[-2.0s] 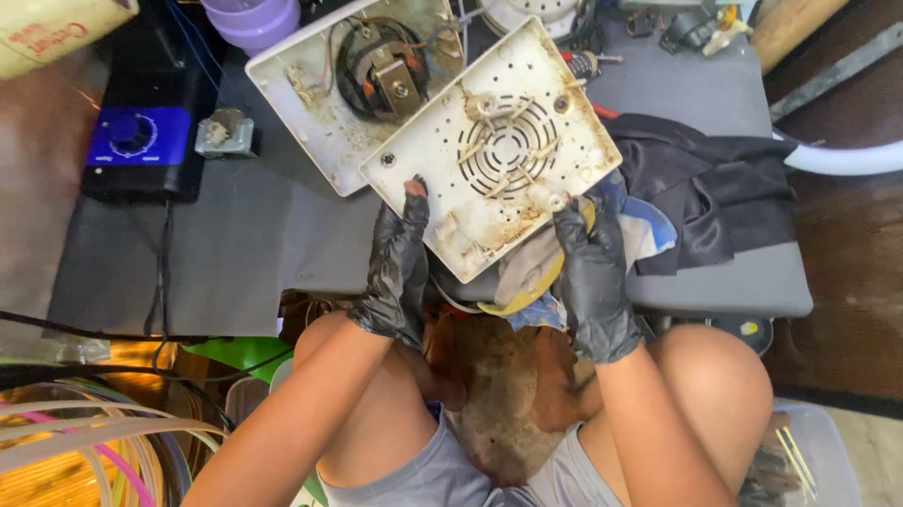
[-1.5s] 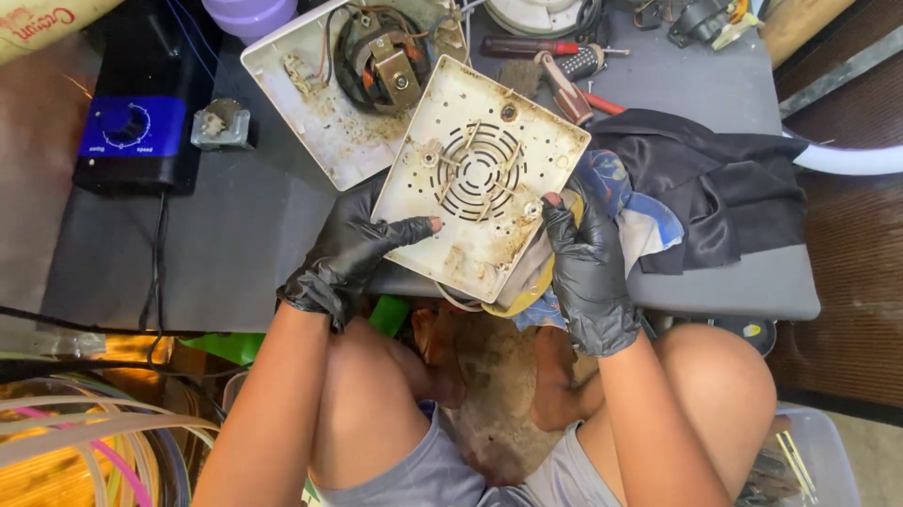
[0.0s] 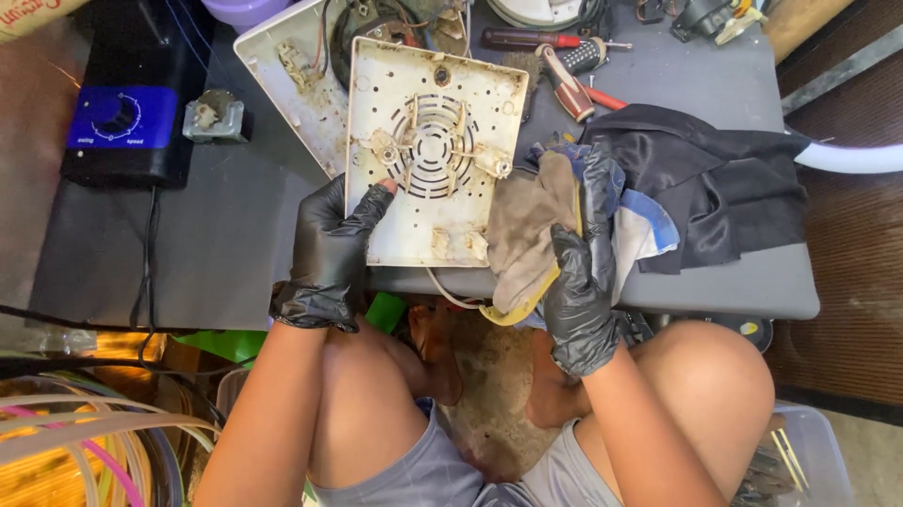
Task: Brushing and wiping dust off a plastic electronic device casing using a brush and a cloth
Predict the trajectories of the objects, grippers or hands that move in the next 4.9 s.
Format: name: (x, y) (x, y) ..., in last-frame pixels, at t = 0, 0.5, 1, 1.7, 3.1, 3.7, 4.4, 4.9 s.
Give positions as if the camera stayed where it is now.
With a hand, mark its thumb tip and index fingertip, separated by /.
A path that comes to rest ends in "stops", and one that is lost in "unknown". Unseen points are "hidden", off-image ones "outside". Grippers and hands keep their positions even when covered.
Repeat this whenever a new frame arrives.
white vented plastic cover: (432, 152) (436, 155) (433, 152) (438, 161) (431, 146) (454, 154) (432, 155) (433, 160)
beige cloth with yellow trim: (532, 232) (493, 197) (496, 199) (512, 199) (516, 191) (543, 195) (501, 204) (497, 200)
right hand: (548, 218)/(589, 165) (465, 245)/(509, 163) (469, 241)/(504, 180) (485, 239)/(522, 166) (455, 241)/(481, 164) (479, 231)/(531, 165) (500, 239)/(541, 164) (492, 241)/(535, 165)

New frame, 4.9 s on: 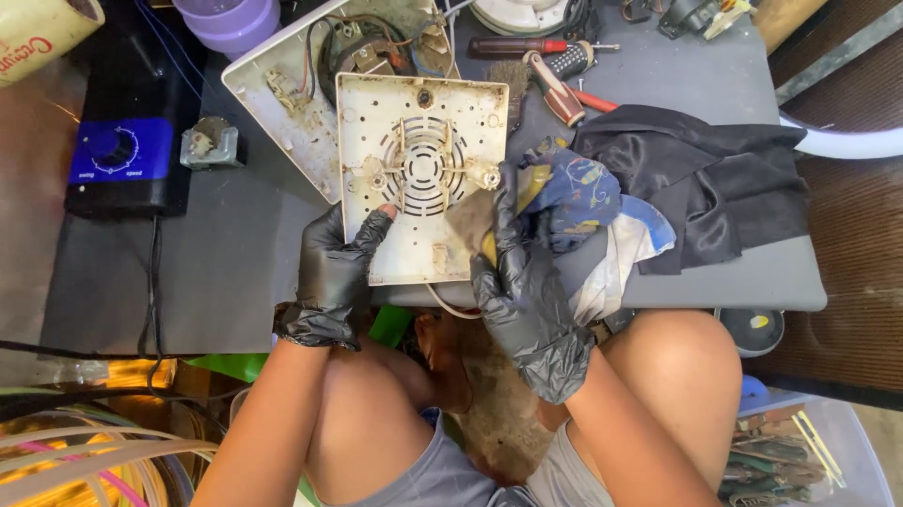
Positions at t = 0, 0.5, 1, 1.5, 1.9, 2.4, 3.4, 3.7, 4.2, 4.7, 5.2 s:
white vented plastic cover: (422, 176) (444, 180) (443, 184) (435, 174) (440, 171) (422, 162) (421, 169) (415, 173) (422, 165) (412, 164) (391, 154)
beige cloth with yellow trim: (487, 214) (514, 205) (554, 224) (504, 231) (531, 249) (491, 210) (499, 221) (456, 237) (456, 226) (538, 233) (489, 264)
left hand: (393, 213)/(390, 190) (414, 219)/(403, 191) (410, 216)/(402, 187) (410, 214)/(402, 189) (406, 212)/(399, 190) (398, 197)/(394, 191) (394, 196)/(390, 189) (389, 195)/(385, 190) (394, 193)/(388, 186) (386, 190)/(380, 185) (369, 176)/(365, 175)
right hand: (485, 253)/(521, 177) (484, 248)/(534, 169) (560, 241)/(608, 170) (500, 252)/(521, 188) (547, 272)/(573, 200) (439, 275)/(458, 198) (488, 272)/(487, 192) (466, 270)/(455, 197) (475, 269)/(466, 179) (556, 227)/(577, 175) (498, 278)/(528, 223)

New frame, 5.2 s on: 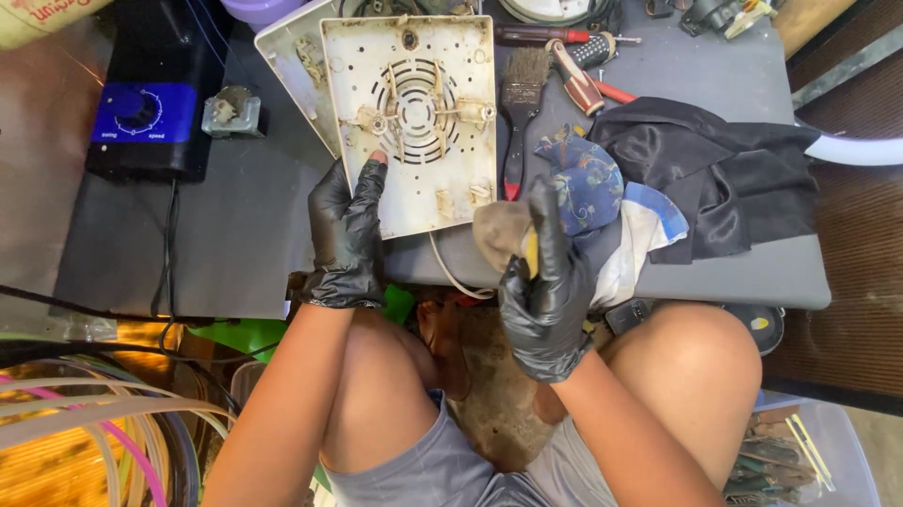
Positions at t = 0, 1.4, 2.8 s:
white vented plastic cover: (413, 124) (429, 123) (436, 136)
beige cloth with yellow trim: (505, 235) (484, 218) (556, 225)
right hand: (513, 251)/(547, 196) (485, 255)/(491, 190) (534, 232)/(553, 153)

